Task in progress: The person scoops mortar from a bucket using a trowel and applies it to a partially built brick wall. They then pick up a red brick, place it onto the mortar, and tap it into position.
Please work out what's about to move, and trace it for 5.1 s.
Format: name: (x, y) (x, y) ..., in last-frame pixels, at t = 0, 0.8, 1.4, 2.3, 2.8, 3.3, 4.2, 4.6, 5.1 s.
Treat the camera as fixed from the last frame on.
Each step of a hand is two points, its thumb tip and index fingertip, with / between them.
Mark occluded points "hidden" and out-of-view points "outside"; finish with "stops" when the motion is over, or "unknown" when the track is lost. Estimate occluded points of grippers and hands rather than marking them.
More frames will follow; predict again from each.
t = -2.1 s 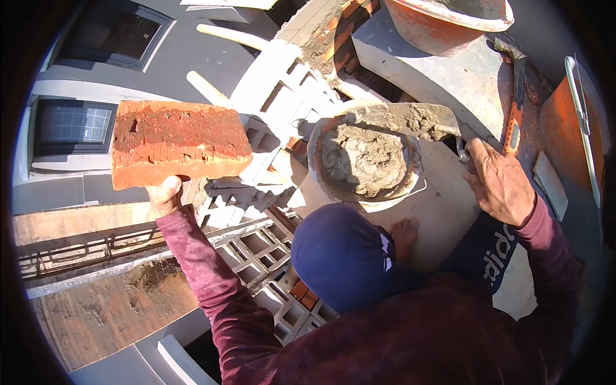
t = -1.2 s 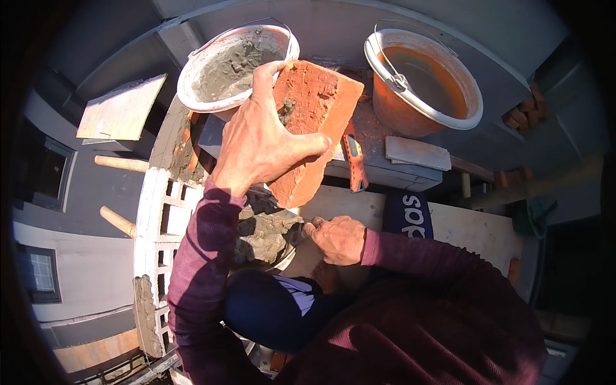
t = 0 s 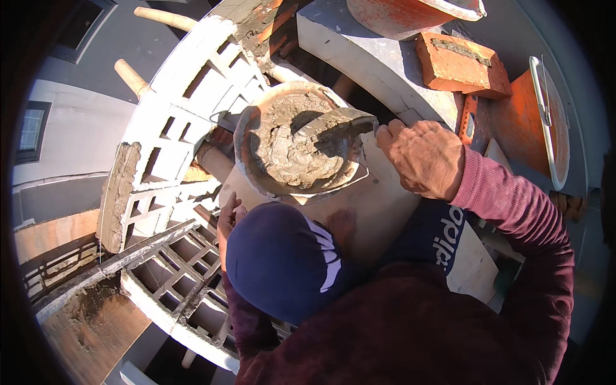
mason's trowel: (337, 130) (324, 159) (333, 149) (333, 155) (341, 145) (76, 183) (97, 203) (94, 187) (314, 95)
left hand: (244, 207)/(236, 196) (291, 226)/(256, 209) (350, 222)/(347, 212) (350, 219)/(346, 209) (282, 218)/(254, 211) (286, 210)/(256, 206) (292, 210)/(263, 204) (292, 211)/(263, 205) (277, 219)/(255, 214)
right hand: (401, 160)/(398, 140) (368, 151)/(379, 150) (376, 157)/(386, 150) (378, 166)/(399, 161) (406, 159)/(406, 159) (102, 155)/(118, 133) (86, 176)/(96, 155) (78, 159)/(91, 127) (405, 75)/(391, 63)

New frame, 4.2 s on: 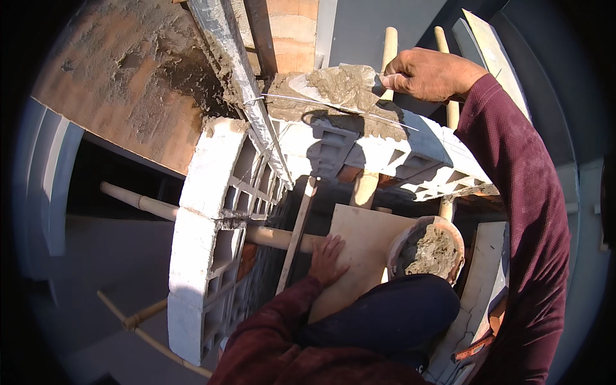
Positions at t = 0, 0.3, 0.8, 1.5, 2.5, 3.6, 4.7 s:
mason's trowel: (342, 87) (376, 93) (475, 269) (435, 285) (411, 104) (402, 106) (395, 142)
left hand: (348, 268)/(343, 242) (347, 268)/(342, 243) (335, 260)/(329, 237) (355, 307)/(361, 300) (345, 266)/(340, 240) stops
right hand: (386, 80)/(397, 85) (421, 83)/(438, 92) (500, 306)/(503, 297) (435, 307)/(440, 314) (445, 147)/(451, 135) (457, 112)/(460, 115) (422, 182)/(430, 179)

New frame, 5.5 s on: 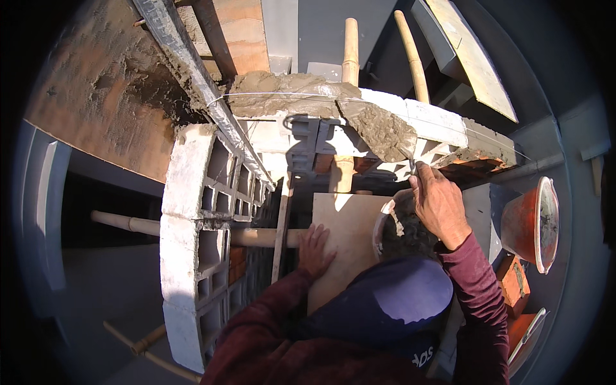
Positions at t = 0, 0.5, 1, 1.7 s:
mason's trowel: (382, 132) (359, 140) (467, 268) (481, 336)
left hand: (335, 253)/(327, 231) (334, 252)/(327, 230) (331, 230)/(328, 208) (523, 328)/(547, 302)
right hand: (412, 180)/(419, 171) (392, 180)/(399, 178) (438, 271)/(442, 272) (431, 380)/(435, 377)

